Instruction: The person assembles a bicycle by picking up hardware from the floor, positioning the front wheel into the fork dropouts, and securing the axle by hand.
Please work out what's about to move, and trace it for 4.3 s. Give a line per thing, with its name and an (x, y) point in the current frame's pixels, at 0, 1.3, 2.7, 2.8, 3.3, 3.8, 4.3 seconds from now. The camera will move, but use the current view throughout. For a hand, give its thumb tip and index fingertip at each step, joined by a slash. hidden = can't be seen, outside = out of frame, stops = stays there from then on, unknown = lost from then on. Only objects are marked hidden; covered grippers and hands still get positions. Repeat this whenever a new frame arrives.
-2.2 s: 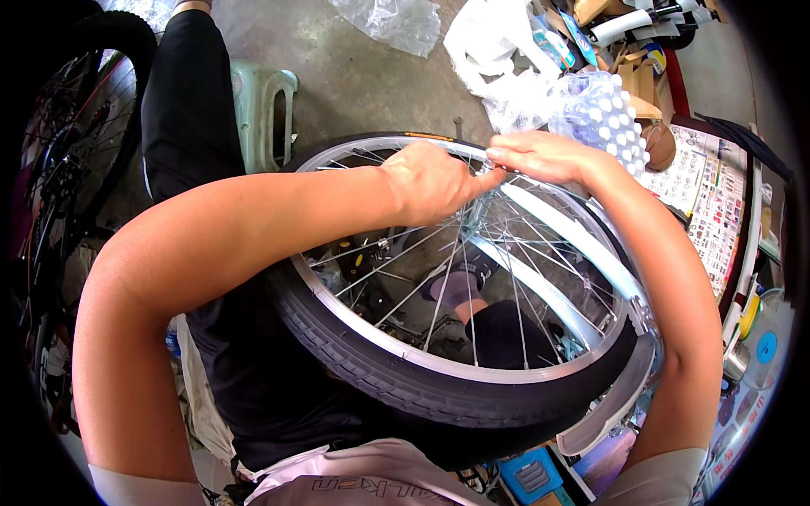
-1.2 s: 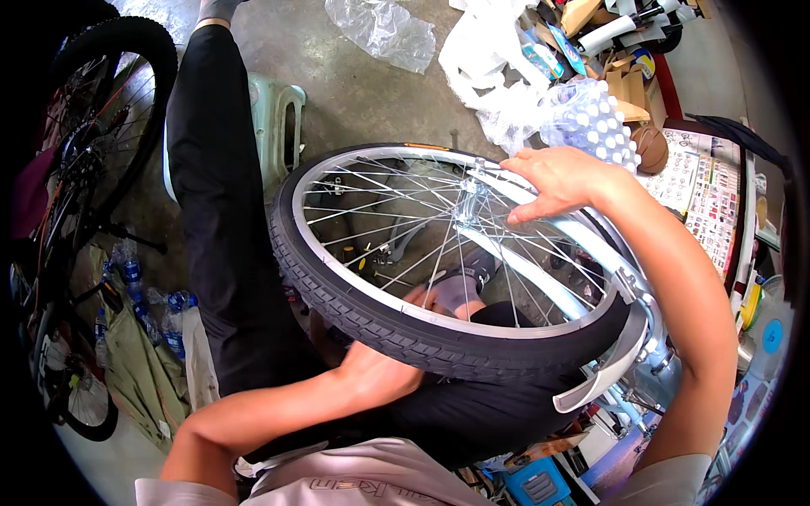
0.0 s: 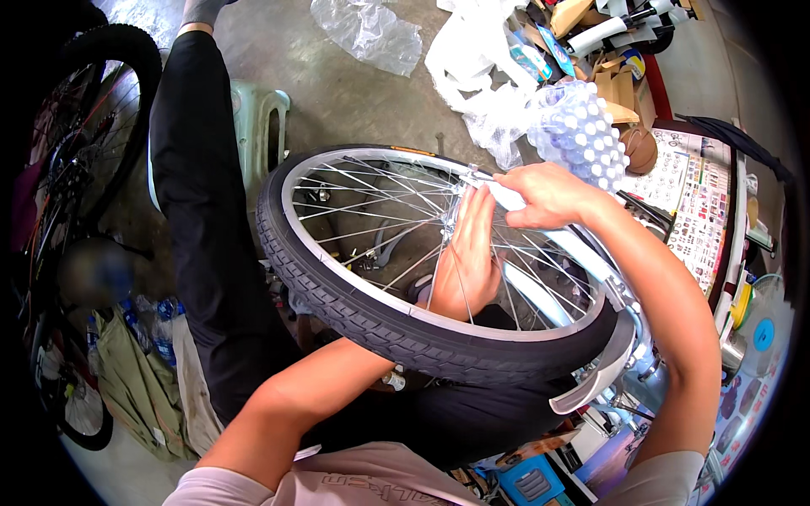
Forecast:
bicycle front wheel with black tire and silver rim: (443, 253) (450, 229) (446, 233) stops
left hand: (494, 255)/(492, 200) (453, 241)/(464, 234) (494, 203)/(516, 195) (493, 193)/(519, 198) (494, 193)/(516, 194) (490, 187)/(519, 196) (496, 191)/(511, 195)
right hand: (514, 220)/(504, 186) (517, 217)/(504, 183) (504, 161)/(515, 171) (495, 154)/(506, 153) (483, 162)/(493, 161) (475, 147)/(507, 175) (493, 168)/(491, 165)

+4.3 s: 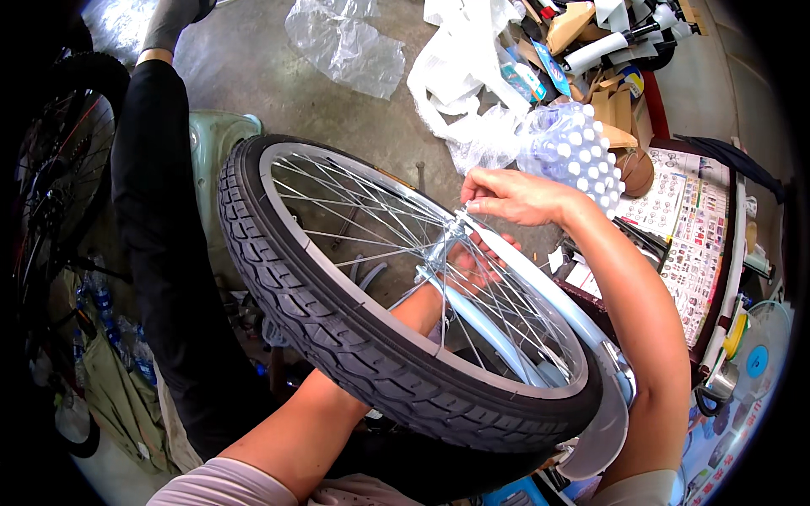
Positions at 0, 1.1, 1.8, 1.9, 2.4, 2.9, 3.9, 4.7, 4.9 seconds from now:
bicycle front wheel with black tire and silver rim: (415, 280) (413, 281) (414, 283) (414, 284) (412, 283) (410, 284) (411, 288) (408, 290) (400, 303)
small silver axle nut: hidden hidden hidden hidden (472, 197) (465, 207) (459, 212) (457, 214) (463, 209)
left hand: (474, 231)/(492, 235) (476, 235)/(498, 232) (479, 239)/(500, 233) (478, 251)/(490, 231) (477, 246)/(494, 233) (478, 226)/(507, 234) (479, 228)/(509, 239) (473, 230)/(505, 234) (467, 258)/(489, 252)
right hand: (470, 210)/(469, 204) (474, 176)/(468, 184) (509, 205)/(496, 208) (506, 195)/(487, 198) (482, 196)/(479, 202) (461, 197)/(474, 201) (457, 207)/(474, 213) (455, 208)/(469, 213) (496, 165)/(514, 159)

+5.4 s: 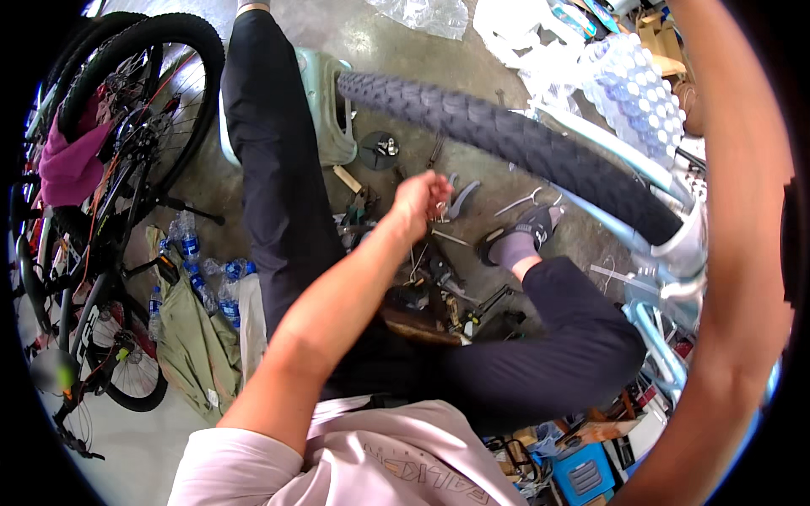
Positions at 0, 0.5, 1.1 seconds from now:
left hand: (435, 176)/(445, 181) (358, 112)/(374, 121) (384, 164)/(375, 170)
right hand: outside (631, 441)/(647, 428) (491, 378)/(488, 375)

